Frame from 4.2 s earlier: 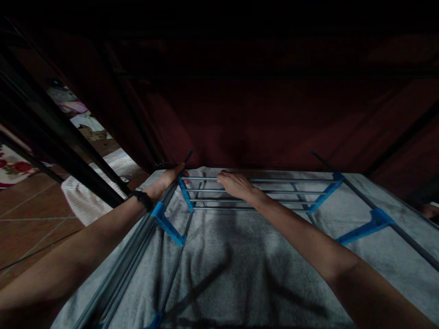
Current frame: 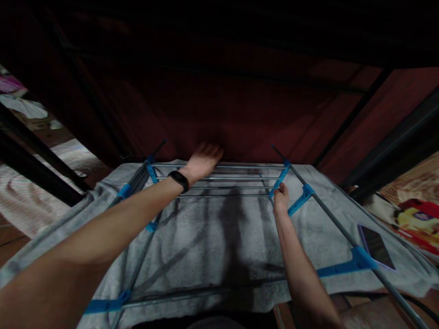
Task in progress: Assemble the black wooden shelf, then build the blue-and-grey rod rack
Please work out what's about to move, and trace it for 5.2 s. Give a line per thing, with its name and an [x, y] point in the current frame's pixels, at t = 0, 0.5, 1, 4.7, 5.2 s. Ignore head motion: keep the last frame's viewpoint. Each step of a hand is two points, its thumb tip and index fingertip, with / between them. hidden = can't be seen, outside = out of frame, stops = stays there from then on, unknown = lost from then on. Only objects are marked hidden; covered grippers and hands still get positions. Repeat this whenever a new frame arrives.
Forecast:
left hand: [214, 160]/[222, 151] [236, 223]/[245, 219] [227, 238]/[234, 235] [169, 194]/[164, 197] [170, 197]/[163, 195]
right hand: [275, 190]/[279, 184] [254, 230]/[251, 221] [253, 233]/[253, 221] [269, 193]/[269, 191] unknown

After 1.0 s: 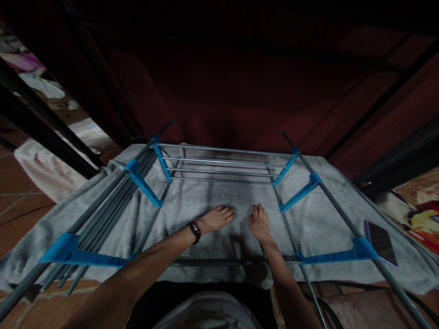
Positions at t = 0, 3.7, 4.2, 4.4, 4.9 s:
left hand: [227, 220]/[234, 218] [174, 175]/[169, 178] [175, 178]/[168, 176] unknown
right hand: [253, 218]/[253, 207] [273, 181]/[273, 180] unknown

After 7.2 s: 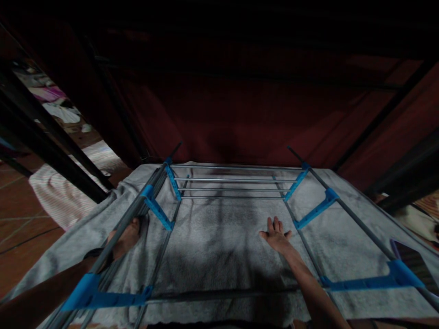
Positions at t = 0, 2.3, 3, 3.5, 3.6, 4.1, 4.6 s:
right hand: [263, 231]/[270, 219] [287, 230]/[286, 232] [284, 224]/[284, 224] [284, 224]/[283, 225] [289, 229]/[288, 229] [302, 234]/[299, 223] [302, 234]/[299, 222]

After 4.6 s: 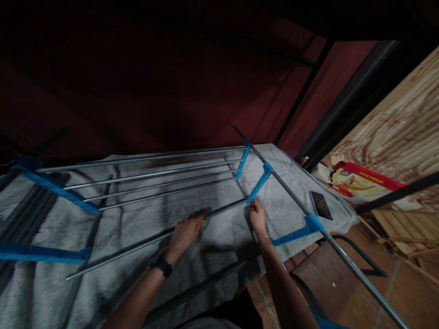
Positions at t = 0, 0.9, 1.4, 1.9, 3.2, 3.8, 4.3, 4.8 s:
grey metal rod: [171, 232] [171, 228] [170, 227] [180, 224] [188, 226] [191, 224] stops
left hand: [203, 221]/[207, 215] [203, 218]/[206, 215] [203, 216]/[206, 215] [205, 221]/[209, 216] [71, 256]/[71, 249] [72, 252]/[74, 250] [77, 245]/[76, 251] [75, 244]/[76, 248]
right hand: [251, 209]/[249, 199] [251, 209]/[249, 199] [251, 210]/[249, 199] [250, 211]/[252, 199] [118, 260]/[105, 260] [91, 267]/[94, 266] unknown

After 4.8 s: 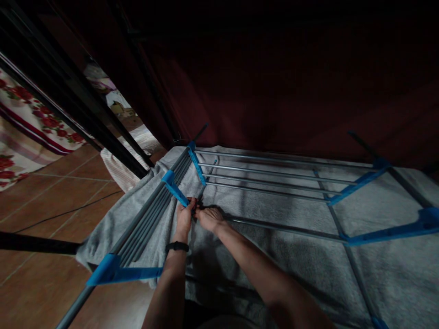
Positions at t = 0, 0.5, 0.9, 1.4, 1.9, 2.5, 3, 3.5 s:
grey metal rod: [263, 223] [263, 223] [263, 223] [262, 223] [261, 223] [256, 221] stops
left hand: [196, 199]/[195, 202] [196, 199]/[196, 199] [196, 199]/[196, 199] [194, 206]/[190, 200] [196, 215]/[195, 213] [197, 212]/[193, 216] stops
right hand: [195, 216]/[195, 217] [195, 214]/[195, 215] [196, 213]/[195, 214] [202, 216]/[202, 212] [229, 221]/[228, 220] [227, 219]/[228, 218] [227, 219]/[229, 219] [259, 227]/[261, 224]

